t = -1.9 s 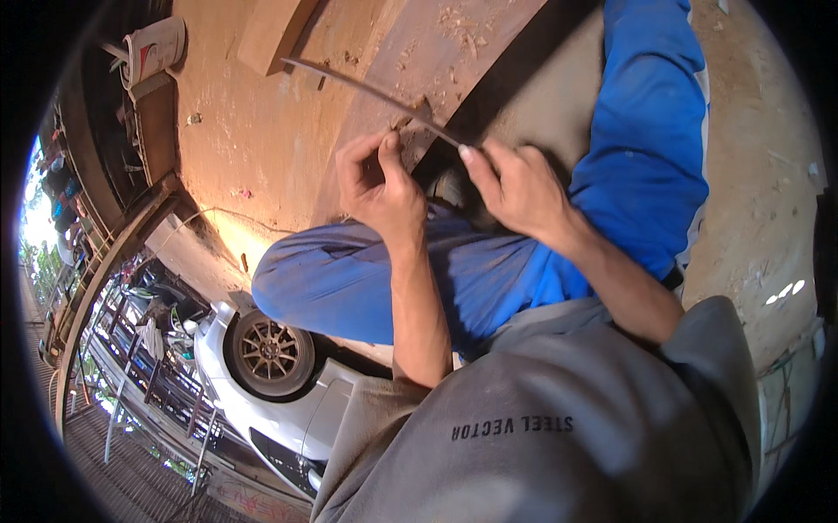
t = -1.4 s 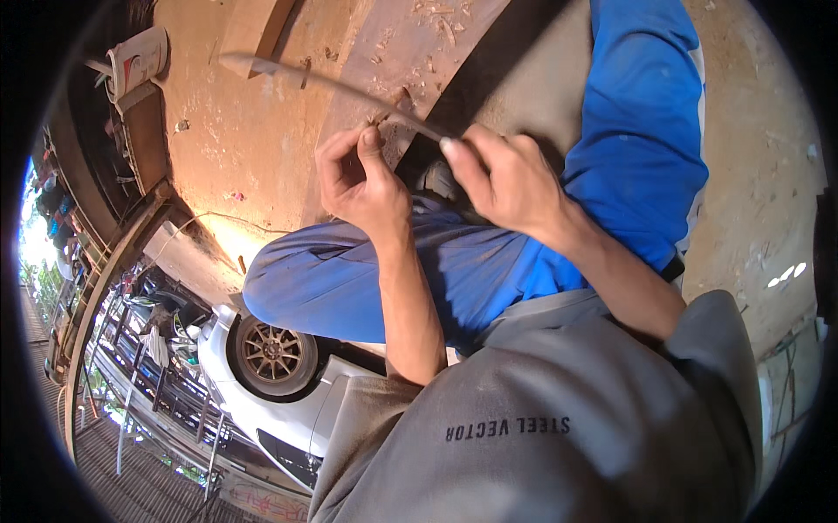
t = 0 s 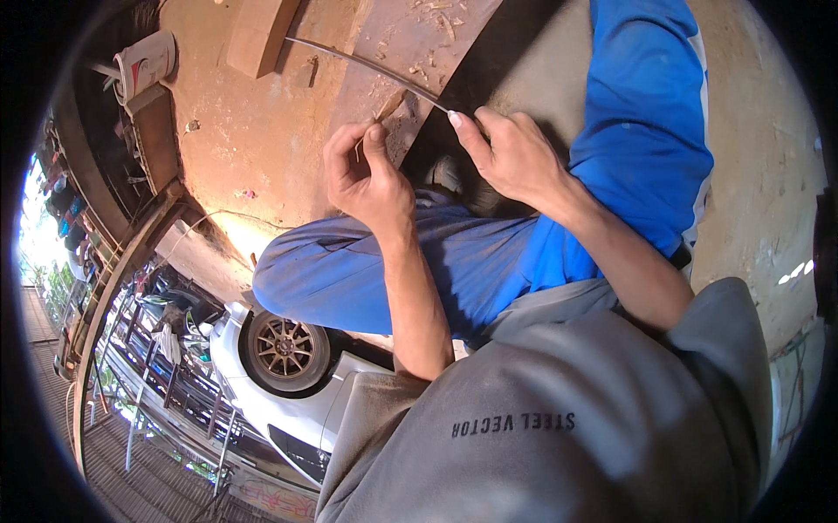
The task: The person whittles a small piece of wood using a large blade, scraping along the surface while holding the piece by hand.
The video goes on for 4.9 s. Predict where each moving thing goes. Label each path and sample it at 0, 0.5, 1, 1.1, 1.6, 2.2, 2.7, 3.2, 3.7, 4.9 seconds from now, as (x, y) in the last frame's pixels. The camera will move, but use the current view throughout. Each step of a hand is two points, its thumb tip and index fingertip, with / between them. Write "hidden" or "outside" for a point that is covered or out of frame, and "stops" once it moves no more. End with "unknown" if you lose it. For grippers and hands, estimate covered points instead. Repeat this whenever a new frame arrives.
machete with wooden handle: (399, 80) (407, 77) (380, 101) (373, 105) (388, 81) (375, 100) (375, 105) (368, 121) (371, 120) (441, 54)
thin whittled wooden stick: (389, 107) (409, 107) (397, 103) (398, 92) (363, 106) (373, 118) (371, 126) (377, 127) (382, 126) (382, 95)
left hand: (369, 128)/(365, 124) (406, 119)/(385, 107) (392, 116)/(383, 109) (394, 117)/(388, 109) (371, 128)/(353, 118) (373, 124)/(361, 114) (367, 133)/(356, 123) (368, 135)/(358, 125) (372, 134)/(362, 125) (345, 106)/(340, 97)
right hand: (460, 120)/(488, 138) (464, 128)/(485, 146) (449, 141)/(474, 153) (446, 139)/(474, 151) (458, 134)/(491, 145) (450, 148)/(461, 148) (444, 149)/(470, 158) (438, 165)/(463, 168) (442, 161)/(470, 166) (501, 139)/(527, 147)

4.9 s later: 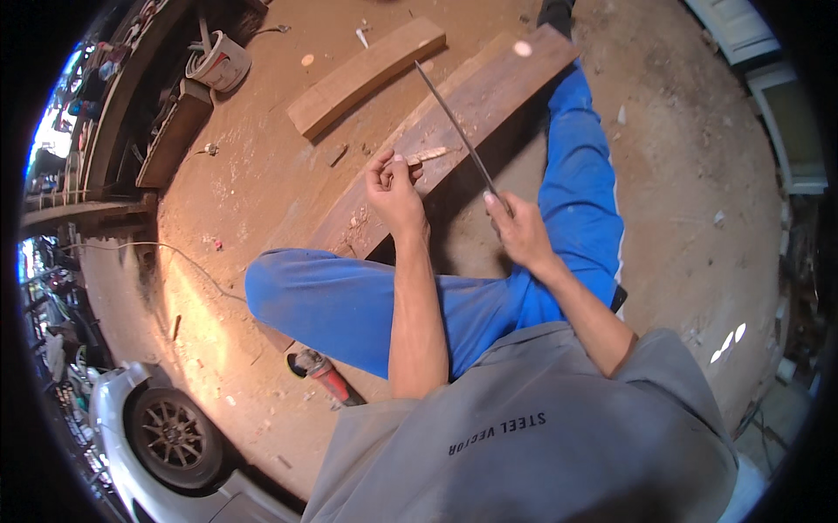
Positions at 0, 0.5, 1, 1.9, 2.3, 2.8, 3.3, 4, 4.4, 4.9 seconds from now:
machete with wooden handle: (466, 143) (447, 163) (441, 188) (427, 179) (436, 174) (456, 166) (471, 163) (454, 186) (433, 195) (437, 193)
thin whittled wooden stick: (426, 156) (407, 166) (416, 179) (423, 176) (433, 170) (428, 165) (401, 169) stops
dark wooden wedge: hidden hidden (335, 260) (335, 260) (335, 260) (335, 260) (335, 260) (335, 260) (336, 260) (337, 226)
left hand: (398, 156)/(392, 152) (398, 161)/(394, 161) (415, 164)/(413, 167) (409, 171)/(407, 173) (421, 166)/(417, 169) (411, 166)/(404, 168) (373, 186)/(357, 177) (332, 269)/(314, 269) (356, 257)/(324, 259) (364, 230)/(356, 221)
right hand: (490, 195)/(498, 216) (478, 217)/(483, 236) (466, 231)/(476, 244) (459, 215)/(470, 231) (466, 214)/(471, 235) (476, 205)/(475, 232) (476, 207)/(483, 220) (435, 240)/(441, 243) (421, 258)/(425, 259) (430, 250)/(433, 255)

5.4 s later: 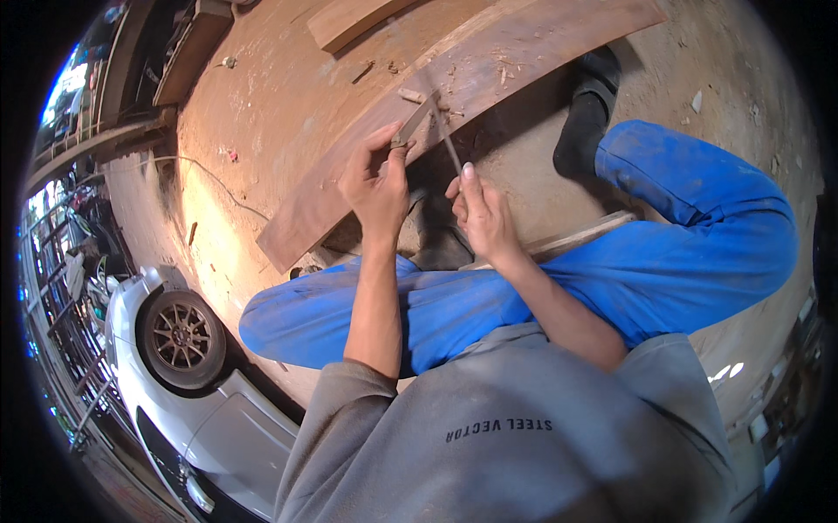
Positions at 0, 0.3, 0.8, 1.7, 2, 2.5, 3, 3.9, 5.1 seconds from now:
machete with wooden handle: (444, 131) (432, 113) (404, 131) (405, 129) (393, 127) (421, 126) (407, 117) (410, 120) (417, 124)
dark wooden wedge: (412, 123) (408, 131) (392, 130) (395, 137) (395, 132) (397, 128) (397, 125) (400, 125) (395, 130)
left hand: (403, 144)/(397, 129) (392, 147)/(389, 130) (373, 147)/(368, 138) (377, 152)/(374, 146) (374, 150)/(373, 143) (378, 146)/(375, 139) (382, 143)/(380, 137) (378, 144)/(375, 138) (381, 129)/(373, 152)
right hand: (469, 168)/(458, 201) (468, 170)/(460, 200) (447, 179)/(465, 210) (452, 178)/(469, 206) (446, 178)/(466, 205) (457, 170)/(475, 203) (459, 167)/(471, 199) (455, 174)/(474, 201) (457, 168)/(468, 207)

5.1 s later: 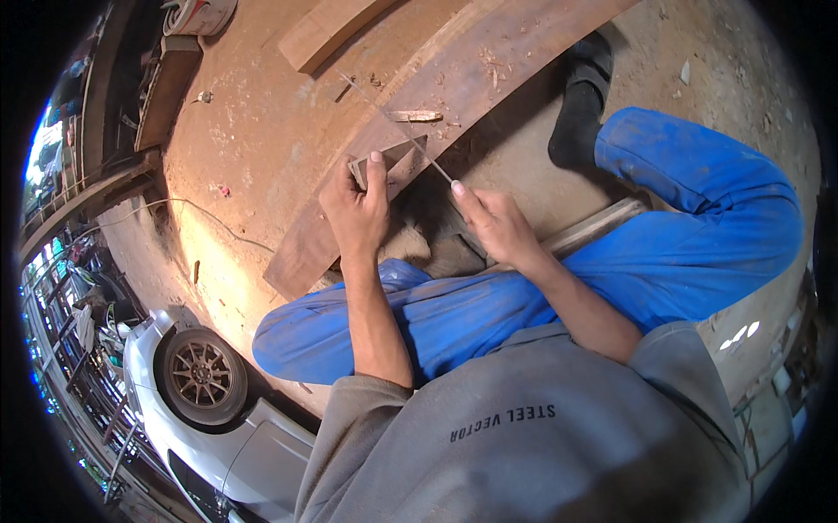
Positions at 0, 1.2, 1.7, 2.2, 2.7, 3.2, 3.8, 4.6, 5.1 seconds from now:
machete with wooden handle: (412, 143) (400, 138) (397, 147) (403, 153) (425, 144) (425, 146) (419, 146) (426, 147) (456, 112)
dark wooden wedge: (392, 156) (391, 146) (389, 154) (388, 158) (382, 156) (382, 154) (382, 161) (400, 143) (438, 163)
left hand: (376, 154)/(371, 179) (373, 147)/(383, 170) (372, 148)/(383, 171) (370, 149)/(382, 173) (366, 149)/(379, 174) (362, 153)/(376, 170) (365, 150)/(379, 173) (404, 136)/(398, 157) (457, 177)/(441, 188)
right hand: (461, 185)/(476, 221) (457, 195)/(476, 223) (453, 196)/(475, 218) (456, 197)/(476, 219) (463, 192)/(483, 215) (458, 198)/(476, 222) (462, 195)/(482, 218) (462, 190)/(477, 209) (455, 165)/(460, 184)

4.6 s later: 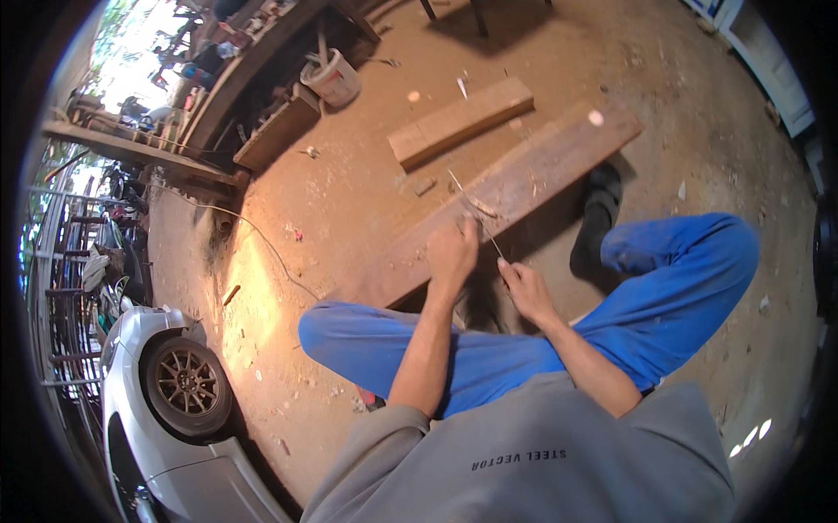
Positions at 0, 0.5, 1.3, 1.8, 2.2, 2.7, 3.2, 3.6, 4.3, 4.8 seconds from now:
machete with wooden handle: (484, 230) (509, 208) (500, 213) (499, 215) (501, 215) (501, 215) (498, 212) (498, 211) (493, 235) (490, 234)
dark wooden wedge: (469, 222) (490, 242) (472, 249) (474, 250) (476, 251) (476, 252) (474, 261) (472, 252) (441, 245) (454, 227)
left hand: (473, 216)/(464, 234) (502, 251)/(488, 263) unknown
right hand: (504, 261)/(511, 285) (502, 245)/(502, 261) (482, 246)/(489, 254) (488, 244)/(487, 252) (487, 248)/(483, 255) (484, 251)/(484, 260) (484, 253)/(477, 260) (492, 248)/(492, 257) (525, 262)/(513, 298) (515, 261)/(518, 297)

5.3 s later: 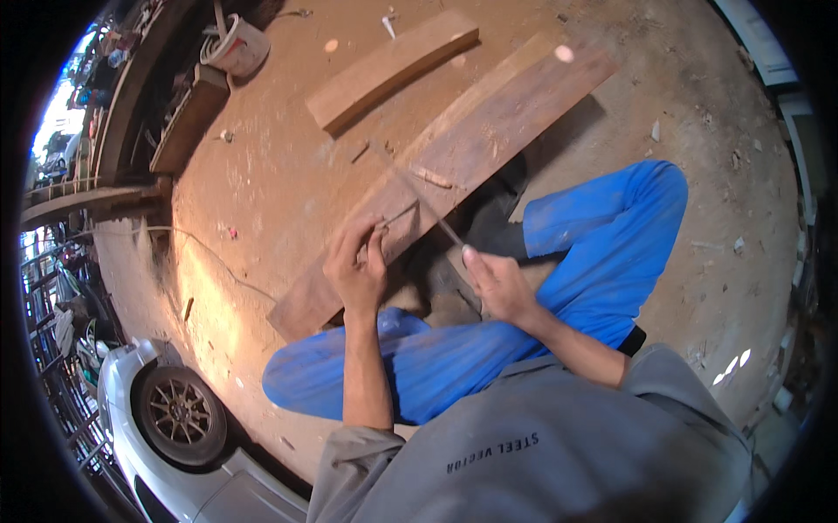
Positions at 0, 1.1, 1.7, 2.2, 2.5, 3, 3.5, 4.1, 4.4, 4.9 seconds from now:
machete with wooden handle: (435, 214) (433, 213) (440, 210) (437, 201) (434, 183) (433, 196) (424, 187) (417, 192) (426, 187) (441, 187)
dark wooden wedge: (397, 214) (409, 214) (412, 210) (416, 209) (411, 202) (403, 207) (408, 205) (412, 204) (411, 206) (408, 210)
left hand: (379, 225)/(379, 214) (395, 232)/(399, 223) (399, 237)/(407, 225) (420, 232)/(409, 211) (410, 222)/(399, 195) (396, 224)/(389, 196) (396, 223)/(394, 196) (399, 224)/(398, 198) (405, 222)/(401, 196) (403, 227)/(396, 201)
right hand: (470, 250)/(482, 277) (465, 249)/(474, 275) (469, 240)/(479, 265) (466, 235)/(479, 263) (471, 237)/(474, 265) (462, 233)/(470, 261) (463, 233)/(467, 271) (460, 240)/(465, 269) (466, 234)/(477, 269) (476, 230)/(482, 270)

